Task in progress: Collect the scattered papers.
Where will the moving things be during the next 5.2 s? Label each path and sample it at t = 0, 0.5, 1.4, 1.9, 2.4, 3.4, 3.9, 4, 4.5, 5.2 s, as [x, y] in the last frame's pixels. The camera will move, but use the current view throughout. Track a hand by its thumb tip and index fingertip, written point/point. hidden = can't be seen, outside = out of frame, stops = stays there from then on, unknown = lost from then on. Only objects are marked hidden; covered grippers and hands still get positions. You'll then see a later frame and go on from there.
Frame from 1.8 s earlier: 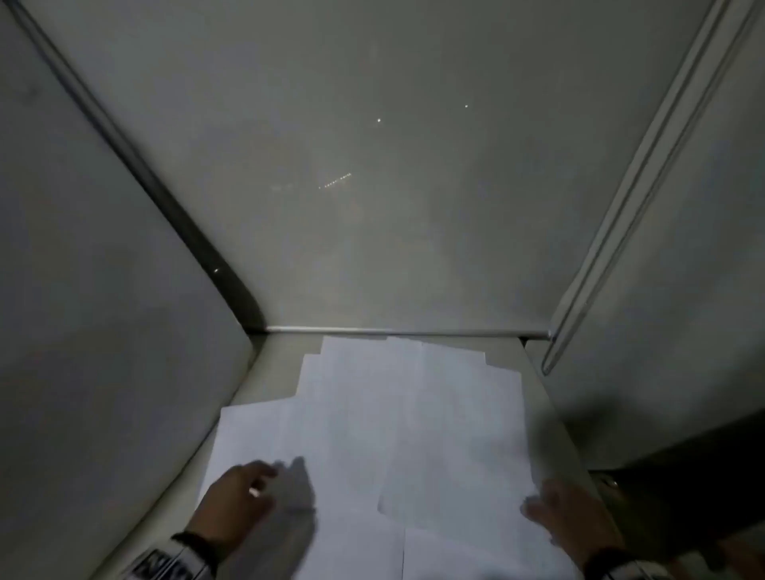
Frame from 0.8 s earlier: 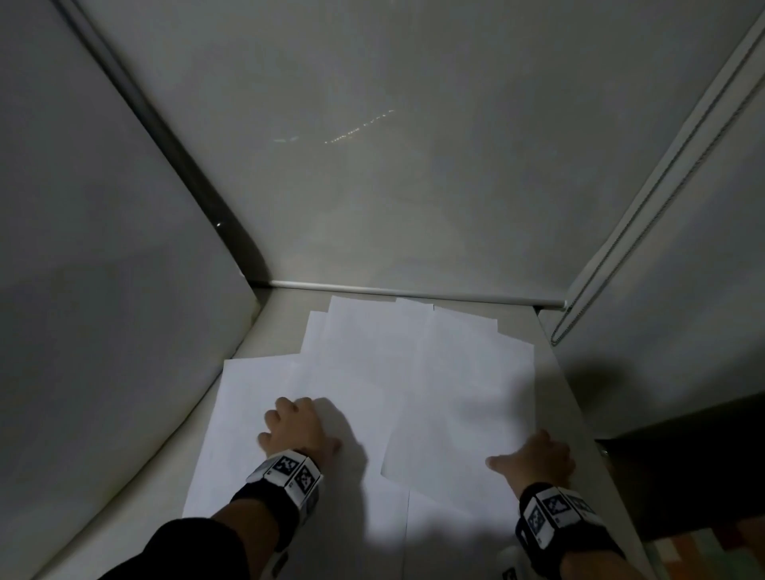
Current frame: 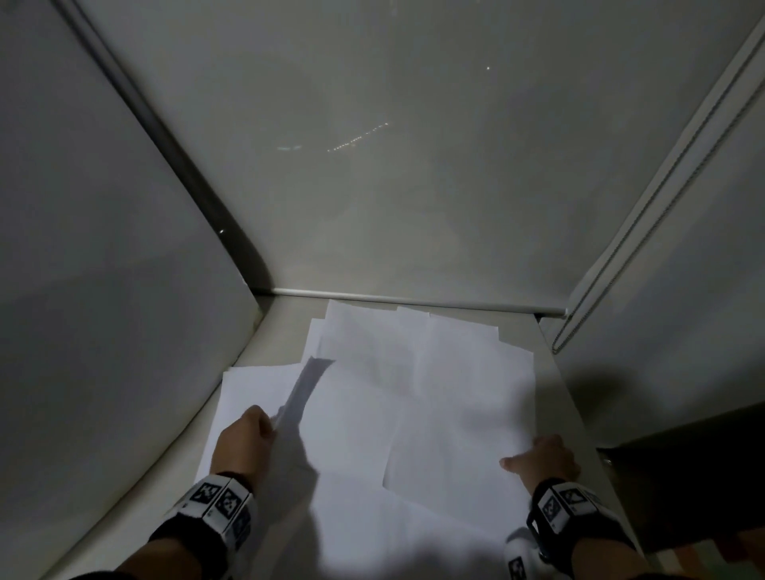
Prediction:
stack of white paper sheets: [464, 419] [464, 419] [490, 415] [489, 410] [477, 436] [465, 429] [477, 415] [484, 420] [418, 402] [439, 387]
white paper sheet: [343, 437] [363, 437] [397, 438] [399, 440] [374, 417] [340, 403] [332, 398] [350, 387] hidden hidden
right hand: [498, 466]/[541, 449] [495, 451]/[546, 443] [524, 466]/[528, 434] [494, 452]/[507, 430] [505, 459]/[527, 426] [487, 451]/[536, 433] [499, 436]/[506, 417] [492, 432]/[497, 392] [492, 412]/[482, 384] [492, 379]/[500, 355]

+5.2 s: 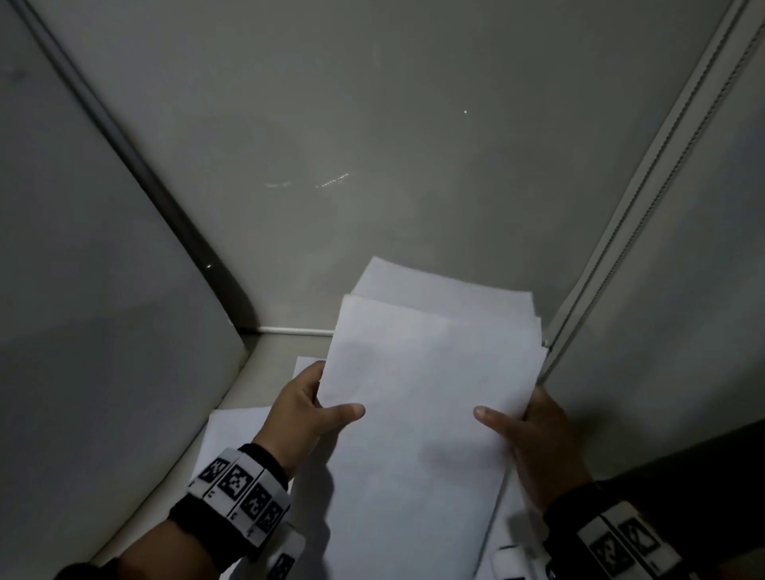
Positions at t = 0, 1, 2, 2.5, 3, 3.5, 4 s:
stack of white paper sheets: [421, 425] [416, 389] [413, 399] [487, 415] [499, 425] [471, 424] [472, 423]
white paper sheet: [229, 433] [229, 433] [229, 433] [229, 433] [287, 500] [271, 505] [269, 505]
left hand: [362, 413]/[356, 372] [352, 426]/[347, 389] [348, 391]/[353, 391] [286, 516]/[247, 491] [237, 509]/[231, 502] [212, 524]/[196, 507] [226, 517]/[210, 512]
right hand: [473, 415]/[479, 390] [469, 439]/[471, 436] [451, 425]/[457, 426] [525, 443]/[528, 428] [539, 450]/[541, 439] [510, 444]/[515, 439] [510, 445]/[516, 442]

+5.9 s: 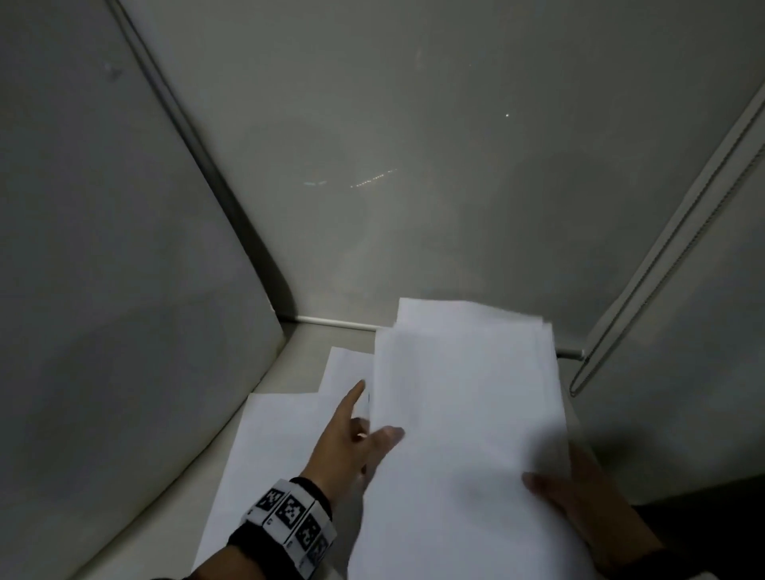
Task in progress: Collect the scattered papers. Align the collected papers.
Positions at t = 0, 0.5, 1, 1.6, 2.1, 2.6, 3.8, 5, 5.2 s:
stack of white paper sheets: [464, 448] [559, 441] [553, 442] [574, 446] [607, 415] [544, 437] [599, 457] [488, 352] [481, 383]
white paper sheet: [273, 454] [295, 488] [276, 496] [285, 501] [358, 461] hidden hidden hidden hidden
white paper sheets: [416, 380] [416, 380] [416, 380] [416, 380] [419, 391] [421, 400] [355, 404] hidden hidden
left hand: [388, 432]/[373, 390] [266, 515]/[202, 483] [235, 548]/[207, 527] [211, 528]/[190, 537] [293, 449]/[285, 472] [405, 466]/[408, 473] [278, 349]/[287, 344] [409, 386]/[414, 365] [413, 421]/[419, 397]
right hand: [482, 459]/[486, 435] [590, 459]/[600, 449] [587, 469]/[589, 461] [613, 464]/[618, 453] [651, 449]/[646, 432] [599, 456]/[593, 449] [653, 476]/[651, 457] [535, 409]/[536, 404] [525, 437]/[533, 442]

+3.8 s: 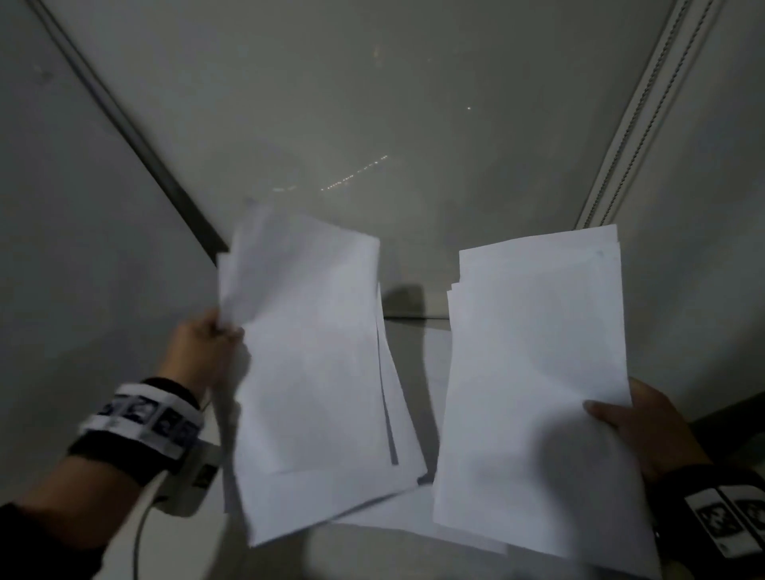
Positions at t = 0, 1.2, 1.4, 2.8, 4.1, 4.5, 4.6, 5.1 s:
stack of white paper sheets: [540, 395] [429, 309] [427, 339] [528, 351] [515, 353] [536, 344] [527, 348] [421, 379]
white paper sheets: [412, 508] [412, 508] [412, 508] [412, 508] [382, 402] [299, 323] [285, 309] hidden
left hand: [239, 331]/[247, 325] [360, 346]/[363, 327] [367, 378]/[371, 357] [381, 447]/[336, 410] [339, 409]/[339, 411] [218, 378]/[228, 364] [208, 367]/[217, 352] [343, 395]/[343, 380]
right hand: [584, 403]/[582, 388] [477, 356]/[477, 351] [473, 384]/[478, 385] [565, 413]/[566, 400] [558, 413]/[550, 395] [569, 401]/[572, 393] [554, 396]/[558, 391] unknown

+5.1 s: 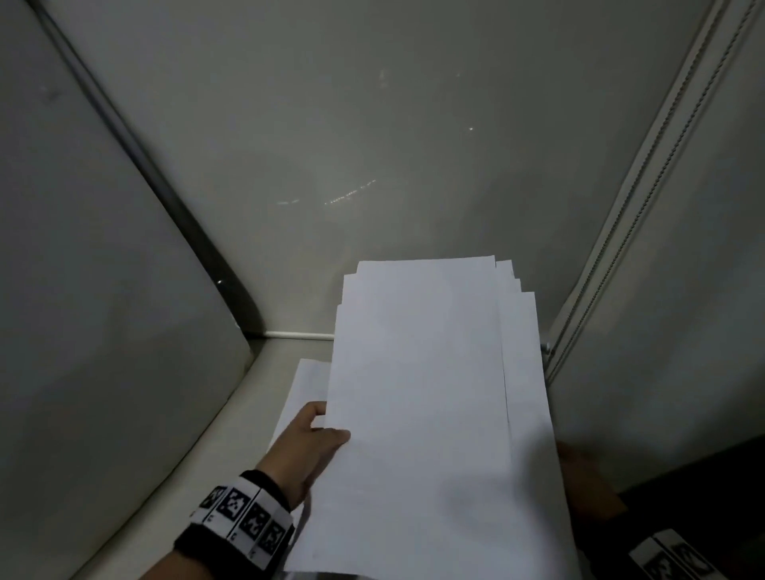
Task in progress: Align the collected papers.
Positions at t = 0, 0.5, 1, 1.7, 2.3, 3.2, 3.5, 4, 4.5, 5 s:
stack of white paper sheets: [430, 419] [449, 393] [510, 410] [507, 408] [508, 404] [435, 425] [443, 367] [438, 410] [430, 331] [432, 354]
white paper sheets: [307, 389] [307, 389] [307, 389] [323, 453] [307, 347] hidden hidden hidden hidden hidden
left hand: [347, 434]/[347, 417] [368, 425]/[381, 393] [320, 439]/[308, 434] [278, 494]/[244, 466] [232, 366]/[233, 352] [370, 428]/[374, 374] [370, 400]/[353, 335] [371, 373]/[377, 340] [359, 372]/[363, 349] [366, 387]/[367, 360]

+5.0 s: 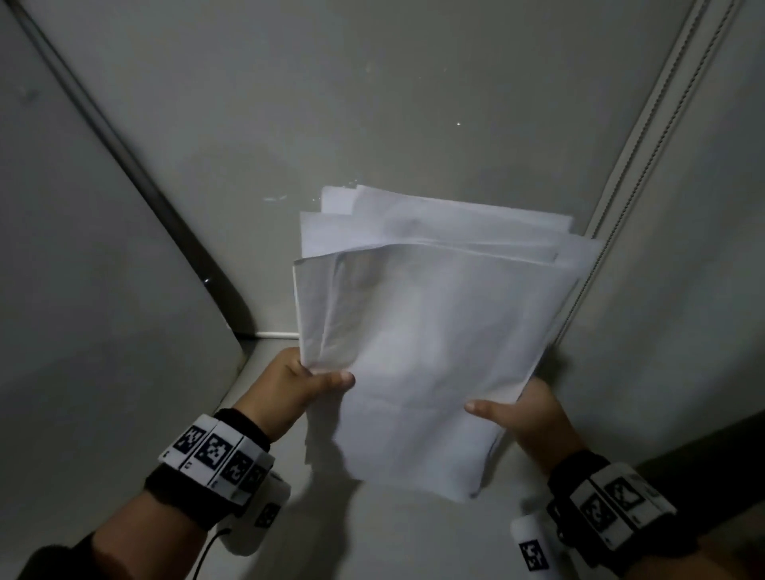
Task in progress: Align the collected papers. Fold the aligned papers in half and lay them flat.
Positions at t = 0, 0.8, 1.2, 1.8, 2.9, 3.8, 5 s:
stack of white paper sheets: [424, 353] [404, 362] [404, 350] [412, 336] [365, 341] [410, 398] [398, 438]
left hand: [360, 388]/[361, 360] [348, 382]/[340, 343] [347, 394]/[348, 377] [348, 388]/[351, 360] [333, 383]/[351, 377] [277, 408]/[296, 373] [288, 428]/[296, 393]
right hand: [461, 408]/[473, 380] [460, 427]/[468, 409] [456, 426]/[463, 403] [469, 381]/[477, 359] [465, 411]/[465, 383] [519, 417]/[518, 381] [505, 444]/[518, 419]

